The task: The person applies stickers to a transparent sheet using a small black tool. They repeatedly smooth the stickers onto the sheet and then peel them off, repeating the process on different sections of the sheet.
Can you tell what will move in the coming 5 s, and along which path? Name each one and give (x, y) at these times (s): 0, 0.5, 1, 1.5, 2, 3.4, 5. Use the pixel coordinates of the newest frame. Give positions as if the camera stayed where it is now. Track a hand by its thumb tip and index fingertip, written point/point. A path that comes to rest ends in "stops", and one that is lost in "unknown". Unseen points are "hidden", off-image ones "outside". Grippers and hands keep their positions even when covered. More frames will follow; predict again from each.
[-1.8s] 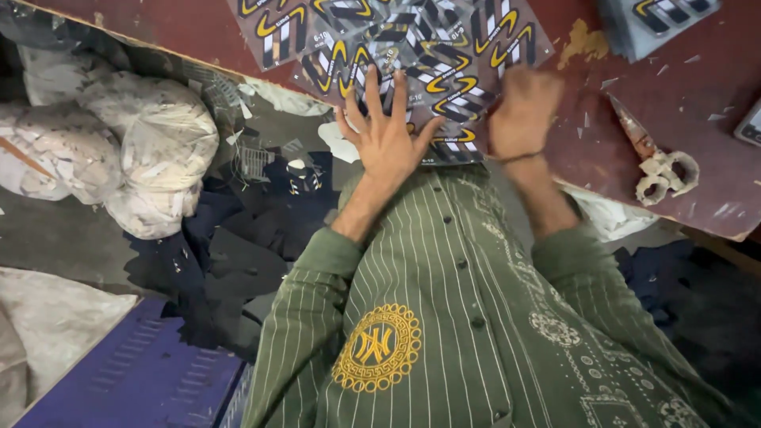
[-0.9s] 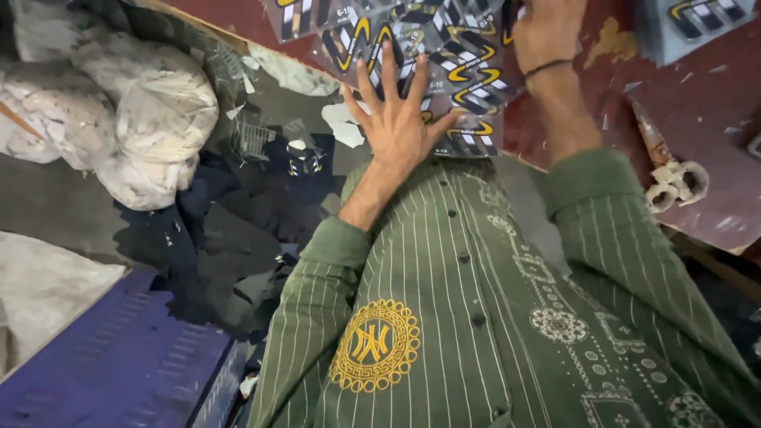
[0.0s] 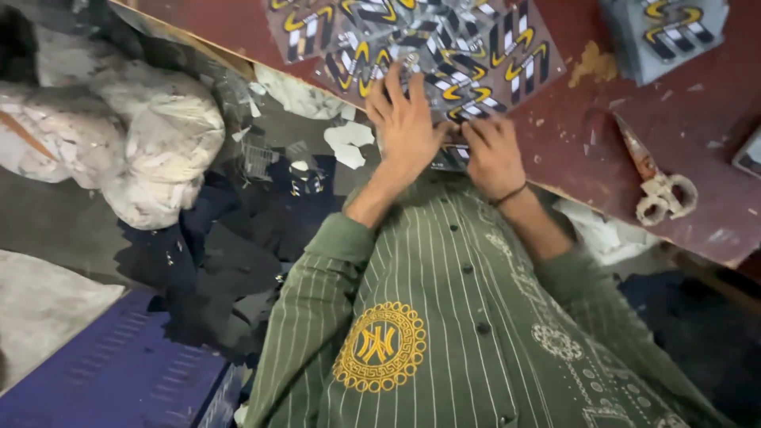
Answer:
small black wiping pad: (516, 93) (517, 128) (537, 131) (537, 133) (565, 129) hidden (553, 118)
transparent printed sticker sheet: hidden hidden hidden (322, 55) (371, 68) (494, 81) hidden
left hand: (451, 124)/(420, 74) (456, 110)/(439, 80) outside (338, 99)/(315, 74) (380, 97)/(376, 72) (440, 162)/(446, 138) unknown
right hand: (474, 147)/(465, 125) (523, 138)/(527, 127) (543, 141)/(547, 129) (539, 139)/(545, 128) (565, 136)/(578, 115) (465, 86)/(458, 68) (562, 137)/(559, 116)

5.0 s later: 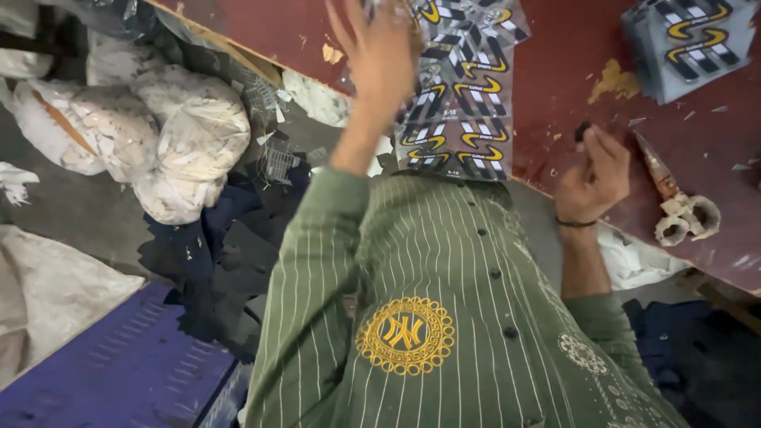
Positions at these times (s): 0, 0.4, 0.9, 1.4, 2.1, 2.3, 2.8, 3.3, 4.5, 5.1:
small black wiping pad: (583, 132) (562, 130) (562, 134) (561, 137) (569, 126) (569, 125) (576, 82) hidden hidden (523, 142)
transparent printed sticker sheet: hidden hidden hidden (422, 57) (512, 99) (519, 111) (548, 89) (531, 82) (534, 82) (536, 76)
right hand: (590, 152)/(589, 130) (567, 143)/(569, 131) (567, 147)/(571, 135) (566, 147)/(571, 136) (575, 137)/(582, 126) (571, 135)/(575, 124) (583, 91)/(581, 78) (583, 107)/(582, 94) (535, 86)/(536, 71) (539, 161)/(530, 142)

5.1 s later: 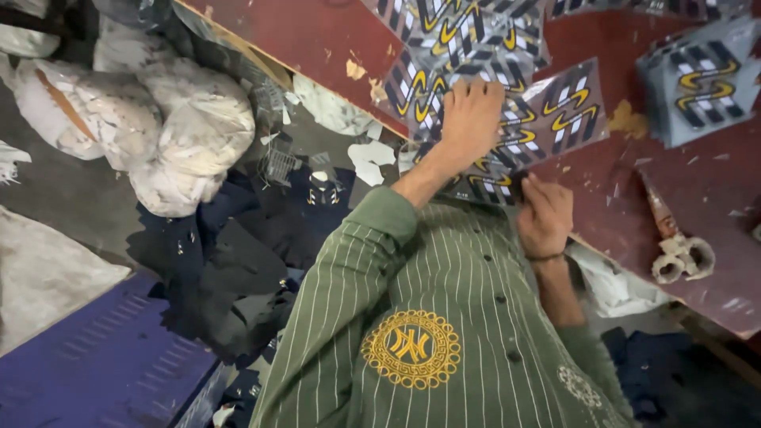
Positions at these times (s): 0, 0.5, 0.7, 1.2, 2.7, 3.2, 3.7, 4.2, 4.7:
small black wiping pad: (520, 181) (547, 181) (536, 177) (545, 183) (522, 75) (458, 120) (524, 137) (526, 157) (555, 172)
transparent printed sticker sheet: hidden hidden (427, 16) (499, 66) (507, 98) (521, 99) (507, 100) (530, 82) hidden
right hand: (532, 200)/(526, 181) (552, 192)/(552, 183) (546, 190)/(545, 180) (552, 194)/(554, 185) (505, 86)/(505, 77) (471, 144)/(466, 121) (513, 148)/(517, 130) (528, 159)/(531, 148) (558, 174)/(562, 165)

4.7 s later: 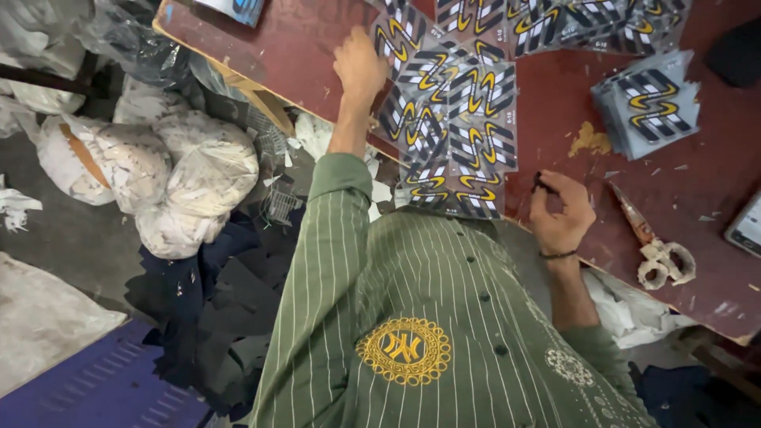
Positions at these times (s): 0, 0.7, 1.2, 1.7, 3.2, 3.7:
small black wiping pad: (541, 182) (550, 162) (526, 123) (507, 94) (524, 188) (537, 188)
transparent printed sticker sheet: (482, 117) (507, 106) (509, 114) (501, 122) (420, 2) hidden
left hand: (389, 53)/(362, 21) (467, 160)/(459, 141) (468, 165)/(452, 117) (473, 168)/(453, 119) (432, 23)/outside (496, 146)/(501, 106)
right hand: (544, 183)/(546, 175) (559, 168)/(562, 156) (505, 155)/(499, 135) (508, 101)/(504, 87) (538, 196)/(531, 187) (546, 198)/(541, 188)

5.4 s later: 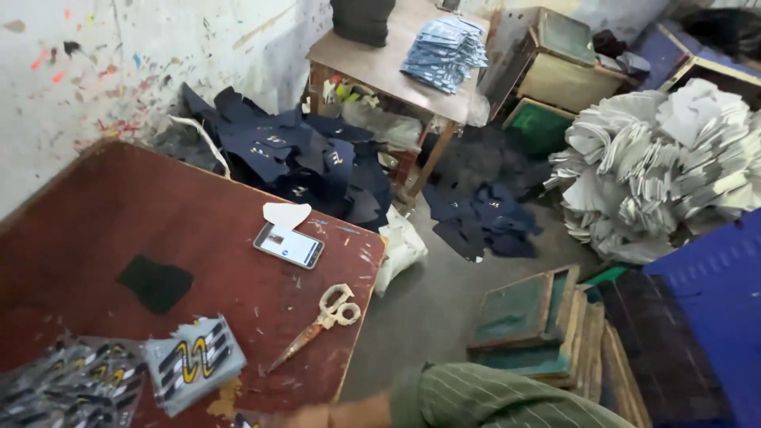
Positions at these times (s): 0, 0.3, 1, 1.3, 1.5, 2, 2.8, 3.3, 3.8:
small black wiping pad: hidden hidden hidden hidden hidden outside (256, 424) (238, 426) hidden

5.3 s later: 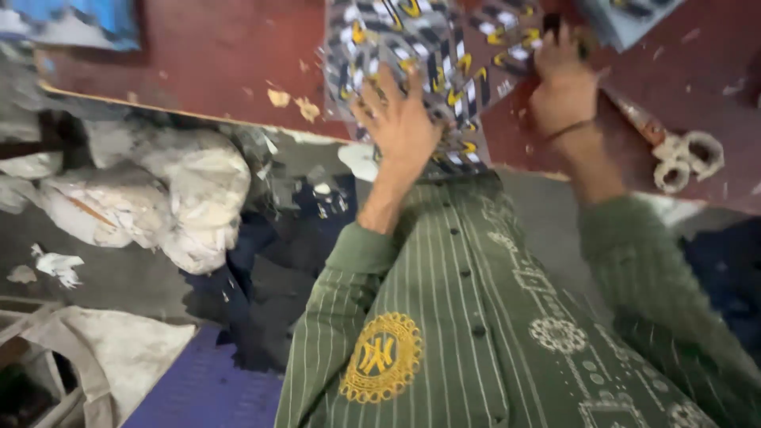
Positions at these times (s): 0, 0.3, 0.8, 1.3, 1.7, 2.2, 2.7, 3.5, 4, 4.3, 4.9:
small black wiping pad: (552, 26) (490, 115) (536, 134) (555, 117) (568, 120) (473, 124) hidden hidden (533, 125) (563, 126) (538, 113)
transparent printed sticker sheet: (487, 53) (480, 73) hidden hidden hidden hidden hidden hidden hidden hidden hidden
transparent printed sticker sheet: hidden hidden (407, 95) (430, 125) (431, 127) (491, 84) (474, 91) (483, 87) (486, 79) hidden hidden
transparent printed sticker sheet: hidden hidden hidden hidden hidden hidden hidden hidden (367, 104) (367, 104) (407, 70)
left hand: (446, 124)/(413, 67) (442, 99)/(426, 81) outside (484, 150)/(472, 126) (444, 52)/(445, 28) (447, 170)/(444, 137) (445, 173)/(439, 142) (445, 170)/(437, 136) (437, 93)/(432, 65) (328, 52)/(283, 40) (449, 134)/(433, 85)
right hand: (531, 97)/(526, 83) (518, 138)/(501, 125) (565, 149)/(550, 146) (571, 131)/(571, 119) (580, 133)/(585, 123) (499, 147)/(488, 127) (485, 89)/(480, 63) (515, 127)/(500, 109) (550, 124)/(540, 112) (584, 128)/(581, 112) (548, 116)/(540, 100)

